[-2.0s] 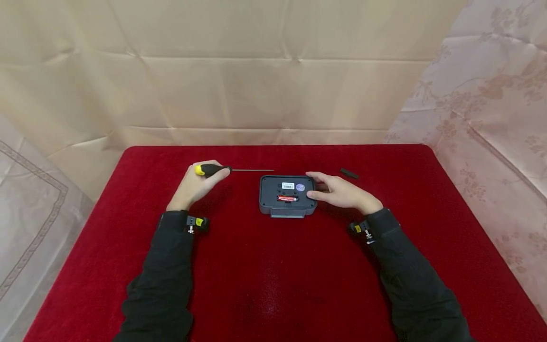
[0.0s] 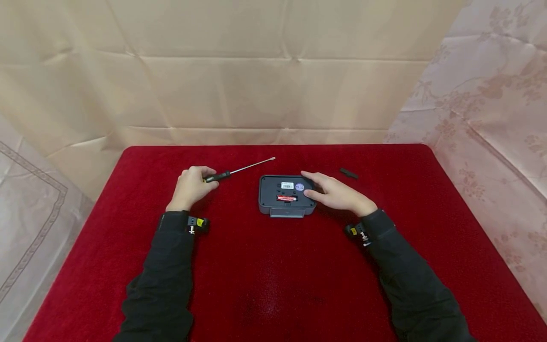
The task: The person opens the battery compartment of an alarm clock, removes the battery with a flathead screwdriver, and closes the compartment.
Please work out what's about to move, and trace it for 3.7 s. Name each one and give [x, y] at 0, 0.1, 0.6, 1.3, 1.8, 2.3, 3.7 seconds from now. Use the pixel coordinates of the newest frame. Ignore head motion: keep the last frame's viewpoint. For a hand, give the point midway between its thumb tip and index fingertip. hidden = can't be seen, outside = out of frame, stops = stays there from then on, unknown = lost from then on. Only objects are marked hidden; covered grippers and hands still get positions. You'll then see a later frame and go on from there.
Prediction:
flathead screwdriver with black and yellow handle: [230, 173] [231, 173] [234, 173] [233, 173] [243, 171] stops
left hand: [217, 179] [217, 179] [216, 179] [216, 178] [222, 173] [249, 182] [275, 193]

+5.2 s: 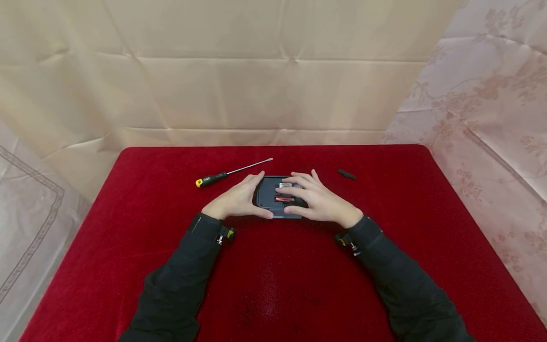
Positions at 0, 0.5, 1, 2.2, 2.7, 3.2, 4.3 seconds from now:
red battery: [285, 199] [285, 199] hidden [285, 199] [286, 197] [285, 195] [317, 163]
right hand: [282, 201] [279, 203] [279, 206] [281, 203] [285, 202] [284, 195] [315, 165]

